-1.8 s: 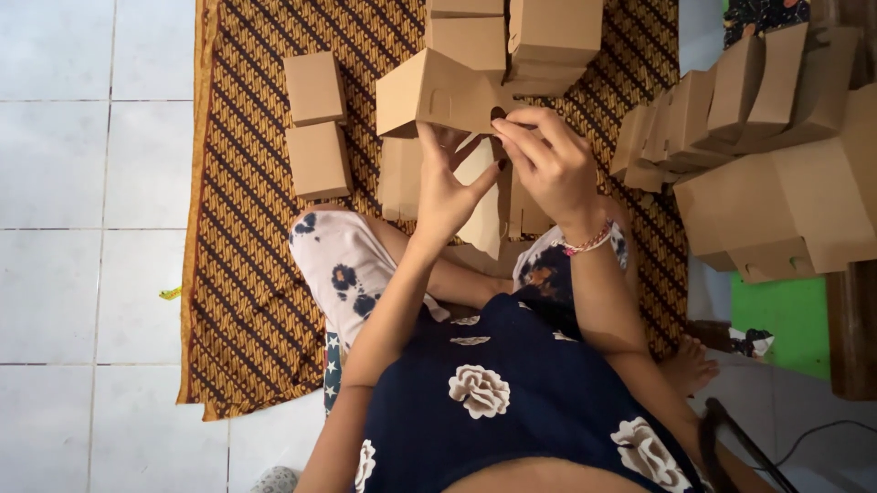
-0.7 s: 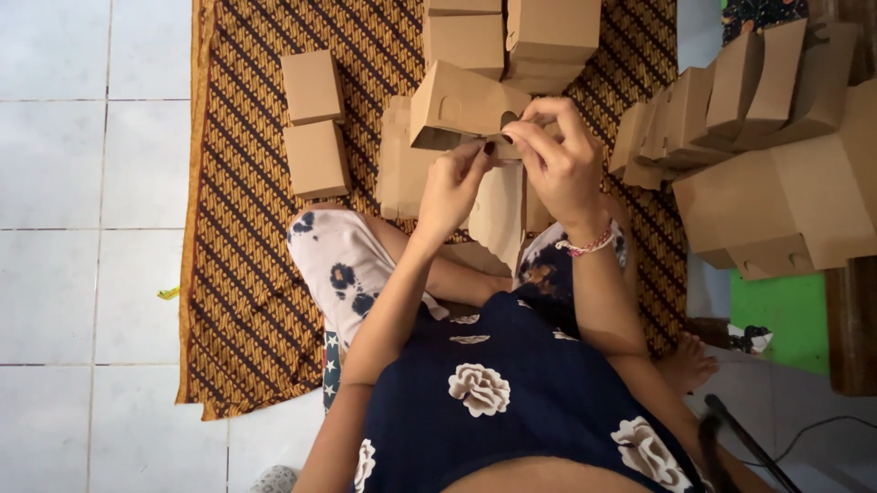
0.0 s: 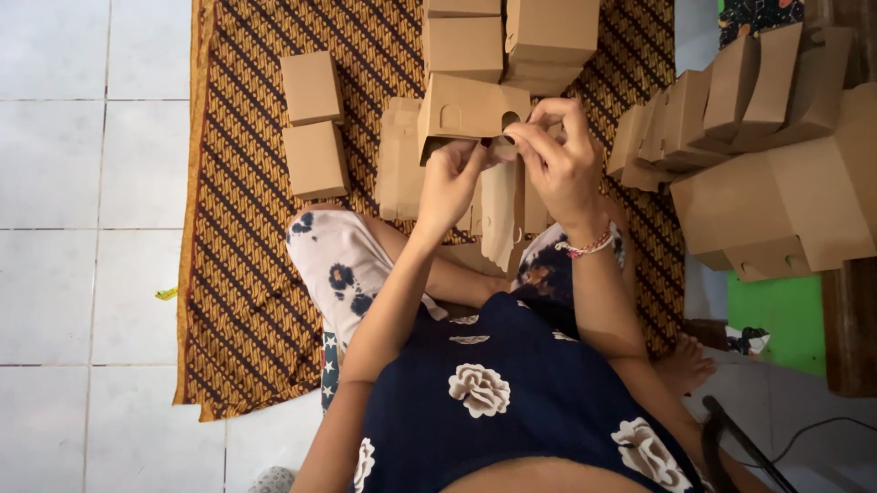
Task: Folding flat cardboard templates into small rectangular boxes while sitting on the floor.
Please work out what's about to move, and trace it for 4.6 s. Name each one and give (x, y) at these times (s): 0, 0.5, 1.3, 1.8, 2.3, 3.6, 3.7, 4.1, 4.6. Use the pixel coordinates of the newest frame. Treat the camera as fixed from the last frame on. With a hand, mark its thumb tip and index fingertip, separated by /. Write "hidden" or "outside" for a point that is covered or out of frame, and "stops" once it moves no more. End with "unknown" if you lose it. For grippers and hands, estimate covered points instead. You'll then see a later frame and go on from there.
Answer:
brown cardboard box with scalloped lid: (473, 118) (473, 118) (471, 118) (467, 116) (472, 115) (420, 110) (420, 111) (428, 123) (449, 146)
left hand: (491, 140)/(503, 155) (488, 142)/(505, 145) (483, 149)/(494, 151) (493, 152)/(485, 129) (495, 151)/(493, 143) (445, 122)/(440, 105) (445, 121)/(440, 103) (441, 133)/(428, 116) (454, 151)/(462, 146)
right hand: (514, 128)/(509, 133) (513, 130)/(509, 133) (505, 129)/(502, 131) (513, 127)/(513, 127) (508, 133)/(525, 121) (506, 164)/(515, 167) (505, 165)/(514, 166) (516, 149)/(516, 149) (498, 149)/(505, 152)

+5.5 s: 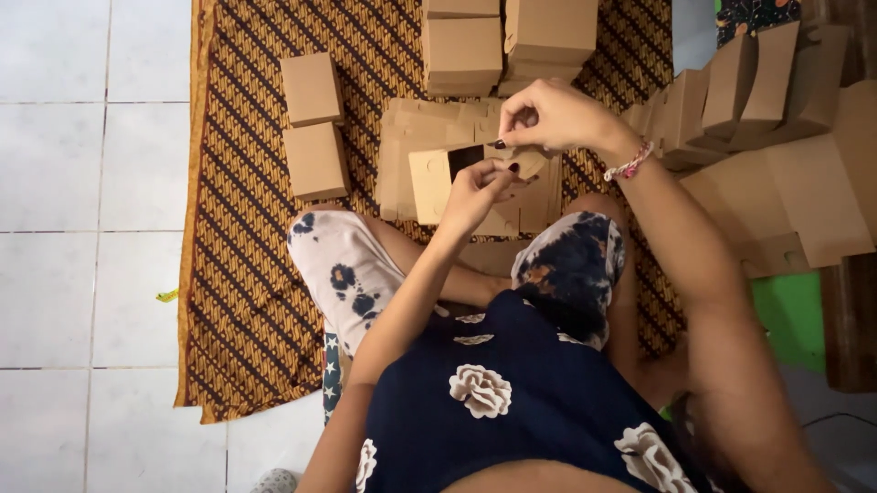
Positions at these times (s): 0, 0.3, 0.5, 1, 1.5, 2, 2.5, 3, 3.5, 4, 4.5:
brown cardboard box with scalloped lid: (452, 175) (445, 189) (443, 189) (438, 181) (435, 181) (429, 176) (428, 172) (427, 163) (428, 152) (430, 150) (433, 129)
left hand: (509, 175)/(517, 175) (497, 165)/(507, 167) (494, 162)/(505, 158) (487, 154)/(507, 155) (486, 153)/(502, 149) (481, 150)/(498, 142) (482, 144)/(496, 138) (484, 146)/(494, 132) (478, 147)/(485, 134) (475, 147)/(488, 138) (476, 136)/(475, 133)
right hand: (507, 143)/(508, 141) (507, 140)/(505, 137) (505, 134)/(505, 133) (505, 136)/(506, 134) (507, 135)/(505, 135) (505, 130)/(503, 130) (499, 122)/(500, 122) (500, 121)/(502, 122) (497, 119)/(497, 119) (503, 109)/(504, 117) (505, 130)/(502, 133)

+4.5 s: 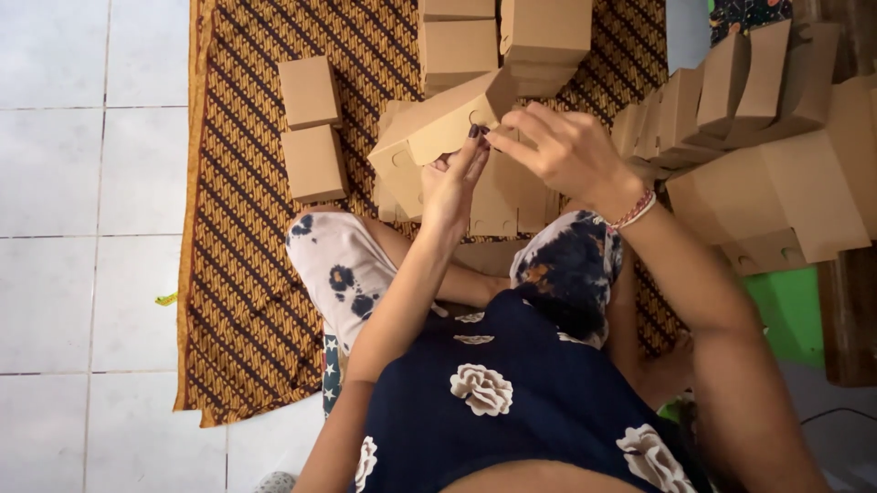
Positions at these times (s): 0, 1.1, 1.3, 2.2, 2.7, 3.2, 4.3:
brown cardboard box with scalloped lid: (433, 131) (445, 121) (469, 121) (487, 131) (529, 143) (508, 152) (477, 133)
left hand: (476, 138)/(475, 136) (462, 134)/(471, 127) (420, 128)/(432, 116) (405, 128)/(412, 116) (479, 140)/(501, 124) (489, 129)/(493, 126) (502, 140)/(494, 119)
right hand: (505, 132)/(502, 136) (554, 114)/(545, 100) (621, 78)/(636, 45) (579, 84)/(592, 56) (555, 97)/(555, 90) (543, 109)/(543, 102) (519, 118)/(530, 108)

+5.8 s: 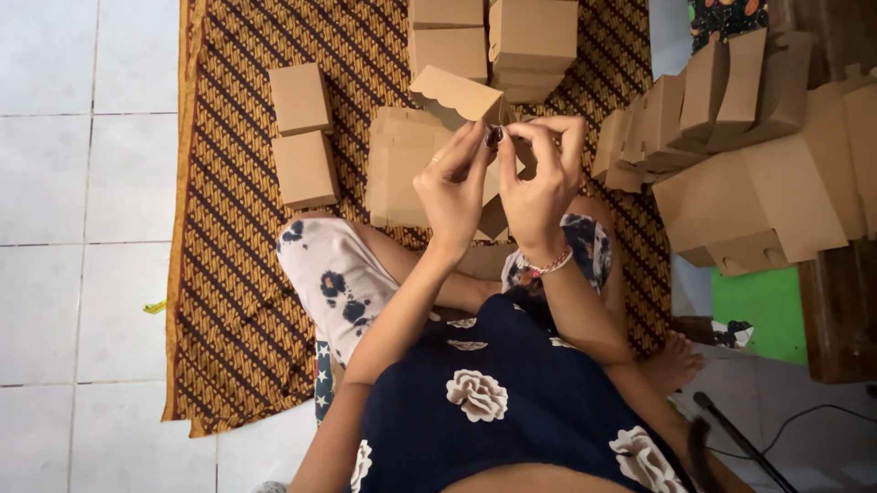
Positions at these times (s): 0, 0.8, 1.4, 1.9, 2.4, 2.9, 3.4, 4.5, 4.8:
brown cardboard box with scalloped lid: (469, 134) (459, 152) (441, 145) (442, 151) (449, 141) (481, 138) (472, 147) (455, 161) (445, 160)
left hand: (483, 140)/(477, 121) (476, 151)/(466, 133) (470, 156)/(459, 132) (470, 158)/(457, 131) (496, 171)/(496, 137) (358, 175)/(323, 143) (422, 202)/(427, 184) (430, 184)/(387, 151) (418, 179)/(385, 160)
right hand: (506, 127)/(506, 131) (503, 131)/(502, 132) (490, 143)/(488, 143) (475, 153)/(477, 154) (475, 138)/(514, 80) (575, 111)/(582, 59) (562, 126)/(571, 83) (540, 158)/(523, 126) (527, 166)/(508, 140)

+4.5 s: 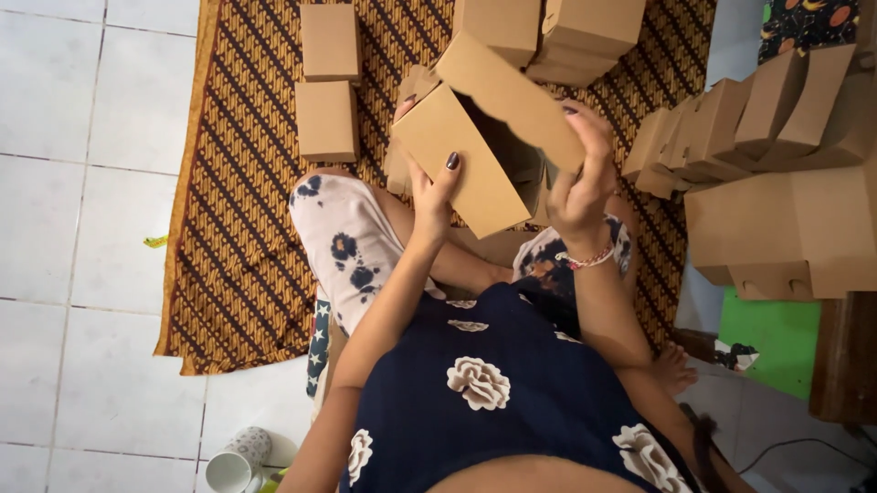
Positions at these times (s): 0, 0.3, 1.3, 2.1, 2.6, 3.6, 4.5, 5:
brown cardboard box with scalloped lid: (486, 134) (477, 132) (462, 124) (481, 157) (488, 138) outside outside outside
left hand: (455, 155)/(414, 111) (441, 148)/(407, 121) (424, 130)/(384, 116) (409, 152)/(403, 119) (429, 158)/(403, 108) (351, 166)/(349, 159) (355, 167)/(355, 169) (359, 167)/(360, 179)
right hand: (579, 146)/(568, 108) (562, 152)/(549, 121) (502, 200)/(495, 120) (510, 208)/(498, 189) (536, 197)/(501, 196) (528, 38)/(528, 49) outside outside

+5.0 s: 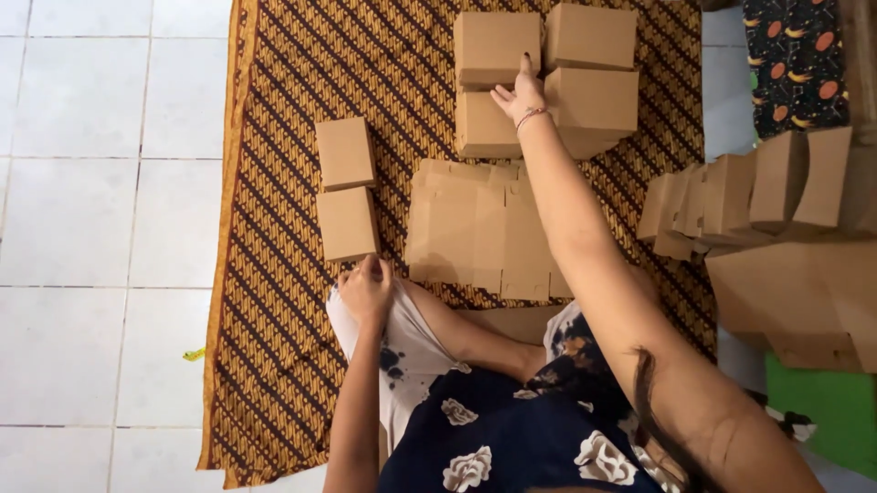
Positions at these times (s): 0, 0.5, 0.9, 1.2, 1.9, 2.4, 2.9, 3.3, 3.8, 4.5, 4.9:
brown cardboard box with scalloped lid: (497, 45) (549, 123) stops
flat brown cardboard box template: (493, 229) (493, 229) (493, 229) (511, 234) (507, 242) (534, 261) (518, 292) (551, 316) (571, 355) (566, 352) (576, 353)
left hand: (382, 259)/(384, 268) (388, 264)/(387, 269) (391, 278)/(387, 278) (385, 283)/(383, 282) (379, 278)/(376, 278) (481, 302)/(462, 264) (507, 325)/(483, 284) (502, 344)/(535, 319) (508, 344)/(548, 320) (508, 334)/(547, 309) (504, 336)/(558, 323)
right hand: (529, 54)/(521, 72) (535, 218)/(538, 210) (552, 268)/(566, 256) (548, 262)/(590, 251) (566, 245)/(578, 228) (587, 278)/(589, 265) (509, 375)/(498, 337) (604, 287)/(632, 255) (612, 291)/(614, 289) (621, 298)/(620, 302) (635, 304)/(626, 305)

